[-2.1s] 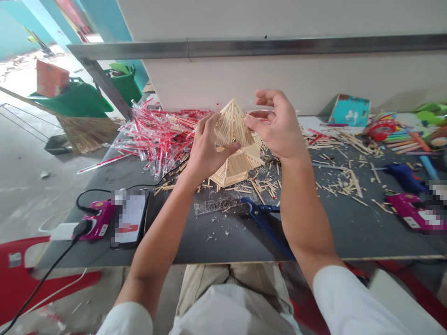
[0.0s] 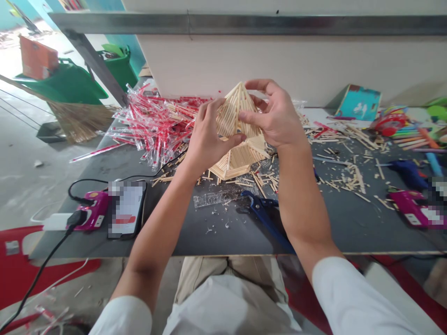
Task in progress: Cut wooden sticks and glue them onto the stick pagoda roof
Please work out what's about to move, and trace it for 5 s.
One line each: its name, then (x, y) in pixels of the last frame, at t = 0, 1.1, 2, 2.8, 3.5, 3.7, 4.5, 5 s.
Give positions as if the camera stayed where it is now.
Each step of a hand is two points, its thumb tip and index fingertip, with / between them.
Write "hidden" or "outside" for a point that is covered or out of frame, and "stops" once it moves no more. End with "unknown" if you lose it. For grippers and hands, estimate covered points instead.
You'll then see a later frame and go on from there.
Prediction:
left hand: (247, 142)/(231, 101) (243, 137)/(232, 100) (240, 125)/(228, 102) (238, 129)/(229, 104) (237, 128)/(227, 104) (237, 129)/(227, 103) (237, 129)/(229, 103) (232, 135)/(228, 105)
right hand: (236, 117)/(243, 87) (238, 108)/(241, 85) (239, 145)/(234, 108) (240, 142)/(236, 112) (242, 142)/(236, 110) (241, 142)/(235, 110) (249, 131)/(249, 98) (242, 121)/(253, 101)

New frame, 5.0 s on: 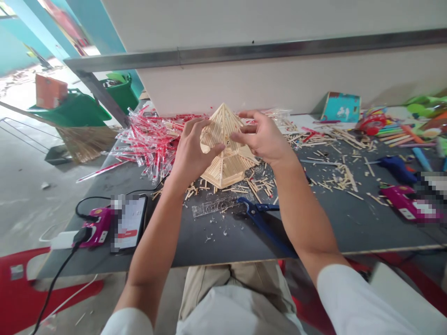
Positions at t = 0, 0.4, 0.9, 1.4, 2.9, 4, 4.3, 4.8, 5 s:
short wooden stick: hidden hidden hidden hidden hidden (229, 162) (224, 154) (231, 152) (224, 151)
left hand: (221, 148)/(214, 123) (223, 144)/(229, 135) (224, 150)/(230, 132) (224, 151)/(232, 131) (177, 146)/(179, 140) (227, 167)/(228, 176) (221, 153)/(225, 161) (226, 145)/(223, 152) (226, 146)/(220, 151)
right hand: (228, 136)/(237, 117) (224, 133)/(238, 112) (223, 135)/(232, 114) (222, 135)/(235, 118) (252, 182)/(255, 184) (230, 160)/(234, 160) (226, 154)/(230, 154) (233, 143)/(238, 150) (248, 124)/(251, 136)

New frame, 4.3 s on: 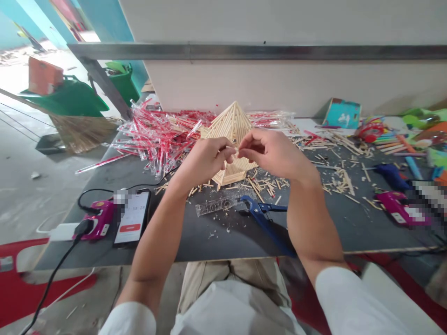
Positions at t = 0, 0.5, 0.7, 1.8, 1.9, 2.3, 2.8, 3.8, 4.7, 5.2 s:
left hand: (232, 151)/(235, 159) (238, 144)/(234, 151) (238, 144)/(231, 150) (238, 150)/(235, 147) (237, 150)/(234, 144) (235, 151)/(232, 140) (233, 150)/(229, 134) (224, 152)/(219, 145) stops
right hand: (238, 152)/(241, 153) (246, 142)/(249, 150) (261, 124)/(262, 136) (245, 134)/(249, 118) (246, 132)/(251, 116) (244, 131)/(252, 112) (246, 129)/(249, 108) (235, 125)/(243, 109) (236, 142)/(239, 139) (235, 143)/(239, 140)

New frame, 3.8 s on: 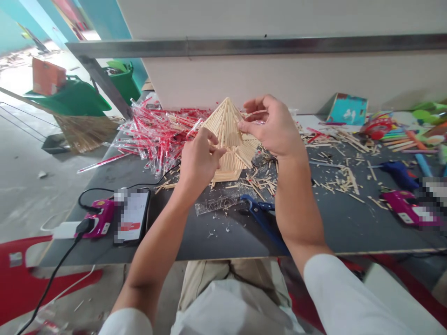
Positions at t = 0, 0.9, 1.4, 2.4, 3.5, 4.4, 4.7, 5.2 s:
left hand: (222, 150)/(217, 144) (223, 149)/(218, 146) (222, 149)/(219, 147) (223, 148)/(220, 149) (223, 147)/(225, 133) stops
right hand: (233, 123)/(241, 106) (234, 140)/(238, 137) (234, 141)/(238, 138) (236, 121)/(240, 111) (228, 125)/(237, 82) (231, 120)/(238, 93) (235, 112)/(245, 96) (227, 111)/(236, 106)

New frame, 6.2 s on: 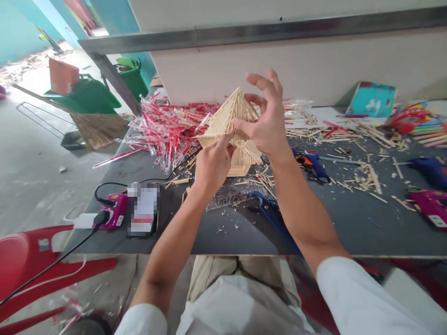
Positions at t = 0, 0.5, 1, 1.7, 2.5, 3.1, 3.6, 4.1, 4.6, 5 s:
short wooden stick: hidden hidden hidden hidden hidden hidden (256, 176) (259, 178) (261, 178) (258, 190)
left hand: (230, 148)/(235, 134) (234, 147)/(231, 150) (237, 143)/(239, 151) (236, 145)/(239, 151) (236, 145)/(240, 155) (235, 168)/(237, 176) (249, 185)/(249, 190) (250, 185)/(251, 188) (250, 180)/(255, 186) (252, 186)/(259, 171)
right hand: (238, 118)/(246, 76) (236, 119)/(244, 81) (236, 120)/(243, 88) (235, 117)/(243, 95) (235, 118)/(242, 92) (274, 123)/(278, 115) (254, 182)/(254, 181) (256, 181)/(256, 180) (259, 179)/(259, 178) (258, 191)/(260, 191)

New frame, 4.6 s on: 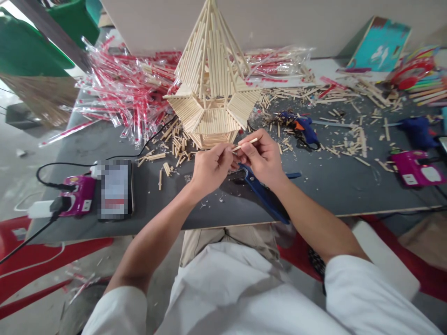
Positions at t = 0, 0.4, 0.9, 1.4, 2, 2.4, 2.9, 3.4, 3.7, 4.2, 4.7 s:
blue-handled cutting pliers: (263, 190) (263, 190) (263, 190) (263, 190) (263, 190) (263, 183) (255, 175) (248, 174) (245, 174) (242, 174) (239, 174)
short wooden stick: (244, 144) (240, 159) (240, 168) (237, 148) (232, 147) (229, 144) (238, 152) (236, 150) (235, 153) (234, 154) (232, 155)
left hand: (232, 148)/(238, 156) (232, 154)/(242, 136) (234, 158)/(227, 159) (224, 152)/(228, 147) (220, 155)/(230, 149) (220, 152)/(228, 147) (228, 158)/(238, 152) (226, 158)/(236, 153) (229, 159)/(235, 158) (230, 159)/(233, 158) (230, 159)/(231, 161)
right hand: (242, 145)/(242, 145) (239, 159)/(242, 160) (239, 169)/(237, 172) (244, 153)/(246, 149) (263, 196)/(266, 165) (272, 195)/(276, 173) (262, 186)/(251, 186) (258, 186)/(248, 188) (254, 188)/(243, 182) (251, 190)/(244, 176) (250, 190)/(242, 180)

